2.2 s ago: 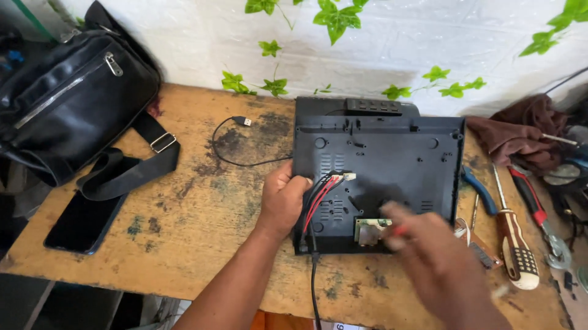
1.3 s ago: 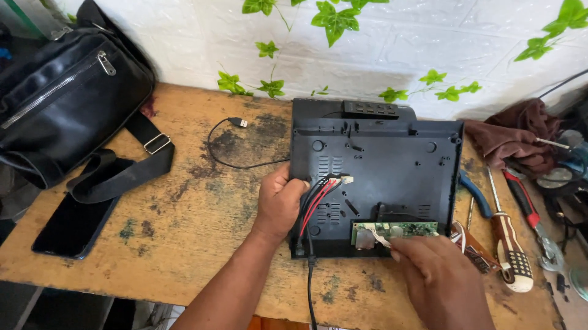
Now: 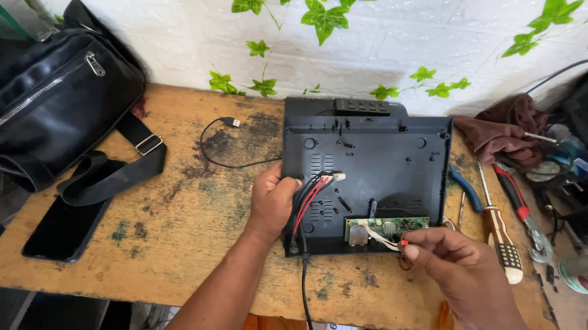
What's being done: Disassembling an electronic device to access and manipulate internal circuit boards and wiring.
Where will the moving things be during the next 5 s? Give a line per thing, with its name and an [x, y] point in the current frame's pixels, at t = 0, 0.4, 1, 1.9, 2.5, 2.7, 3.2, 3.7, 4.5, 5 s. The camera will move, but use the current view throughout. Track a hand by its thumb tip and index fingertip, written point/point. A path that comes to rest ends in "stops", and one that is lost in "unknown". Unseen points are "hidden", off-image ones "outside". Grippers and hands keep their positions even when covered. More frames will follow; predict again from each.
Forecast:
thin red-black wire with red plug: [404, 249] [406, 249] [403, 248] [401, 233] [400, 223] [399, 229] [399, 232] [383, 226] hidden hidden
right hand: [408, 250]/[406, 240] [410, 250]/[408, 244] [407, 241]/[402, 233] [381, 224]/[383, 220] [403, 228]/[399, 216] [407, 228]/[397, 219] [405, 234]/[406, 225] [390, 233]/[386, 225] stops

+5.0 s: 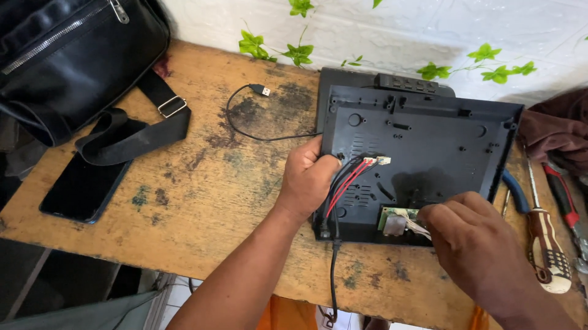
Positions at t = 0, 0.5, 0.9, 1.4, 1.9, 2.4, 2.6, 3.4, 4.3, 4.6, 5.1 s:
left hand: [334, 157]/[340, 166] [334, 158]/[338, 166] [334, 159]/[331, 169] [334, 160]/[336, 167] [334, 159]/[332, 168] [335, 161]/[332, 167] [335, 162]/[339, 164] [347, 158]/[353, 143] [347, 156]/[353, 143] [346, 157]/[351, 145] [347, 157]/[351, 148]
right hand: [426, 228]/[423, 220] [425, 219]/[423, 217] [425, 221]/[421, 217] [443, 229]/[436, 240] [437, 230]/[430, 238] [445, 219]/[434, 235] [449, 222]/[439, 233] [436, 219]/[425, 220] [437, 216]/[432, 215] [439, 216]/[430, 216] [439, 217]/[428, 207]

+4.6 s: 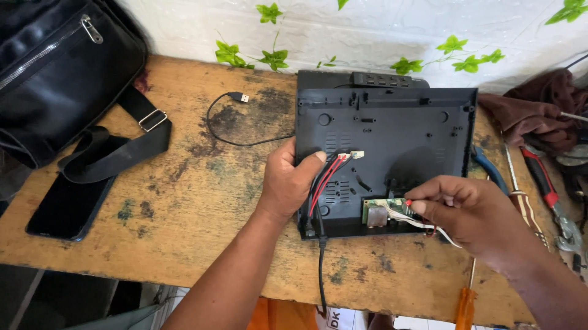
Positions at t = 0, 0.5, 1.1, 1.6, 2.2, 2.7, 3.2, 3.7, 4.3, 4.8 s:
right hand: [415, 205]/[408, 206] [416, 206]/[405, 198] [409, 208]/[403, 201] [404, 210]/[397, 203] [412, 203]/[410, 204] [406, 206]/[407, 204] [401, 210]/[405, 203] [402, 211]/[404, 204] [411, 208]/[418, 220] [414, 205]/[419, 218]

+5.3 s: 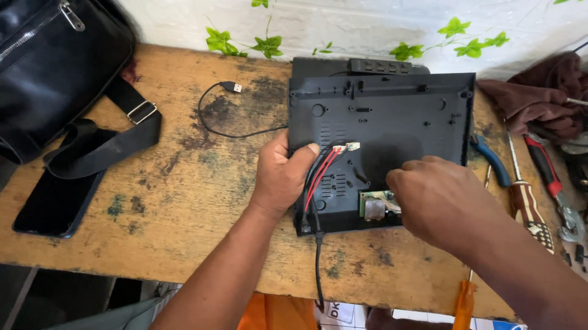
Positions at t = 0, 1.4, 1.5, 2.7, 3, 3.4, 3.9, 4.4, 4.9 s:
black plastic device casing with green circuit board: [380, 154] [386, 154] [388, 154] [395, 153] [398, 154] [398, 152] [387, 158] [381, 156] [380, 156]
thin red-black wire with red plug: hidden [431, 201] [434, 199] [435, 201] [420, 187] [411, 188] [456, 228] stops
small brown circuit board: hidden hidden hidden hidden hidden hidden [494, 229] [482, 225] [484, 229]
right hand: [420, 195]/[418, 206] [427, 193]/[417, 194] [428, 193]/[419, 191] [433, 203]/[421, 198] [417, 200]/[409, 201] [410, 204]/[402, 193] [517, 214]/[500, 199] [491, 255]/[495, 244] [508, 241]/[502, 234]

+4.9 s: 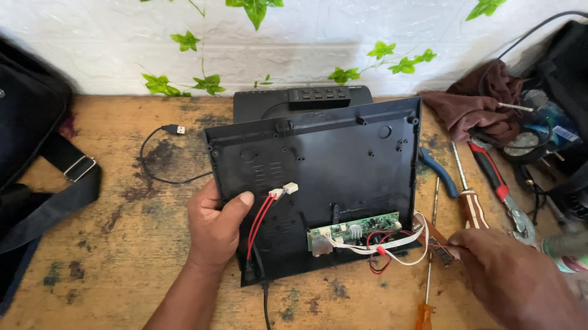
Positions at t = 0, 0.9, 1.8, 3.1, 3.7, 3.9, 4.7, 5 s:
thin red-black wire with red plug: [375, 260] [375, 260] [375, 260] [362, 269] [361, 275] [361, 275] [364, 271] [404, 253]
right hand: [460, 254]/[455, 247] [446, 259]/[428, 235] [420, 236]/[395, 223] [403, 222]/[400, 223] [450, 278]/[439, 254] [447, 271]/[443, 260] [457, 297]/[450, 292] [472, 315]/[467, 320]

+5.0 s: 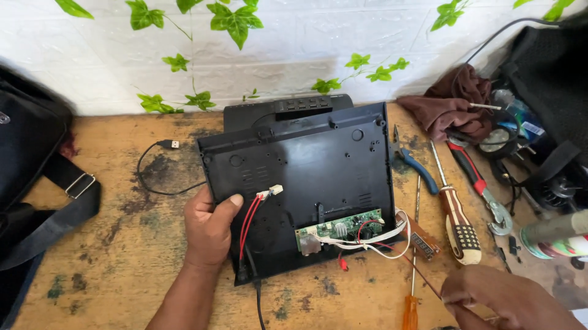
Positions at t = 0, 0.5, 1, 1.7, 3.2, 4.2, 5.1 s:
thin red-black wire with red plug: [390, 249] [379, 247] [362, 241] [355, 242] [354, 231] [345, 242] [345, 238]
right hand: [455, 303]/[451, 309] [446, 311]/[427, 288] [395, 242]/[398, 231] [419, 233]/[424, 224] [340, 232]/[337, 227] [336, 233]/[336, 228] [339, 230]/[338, 224]

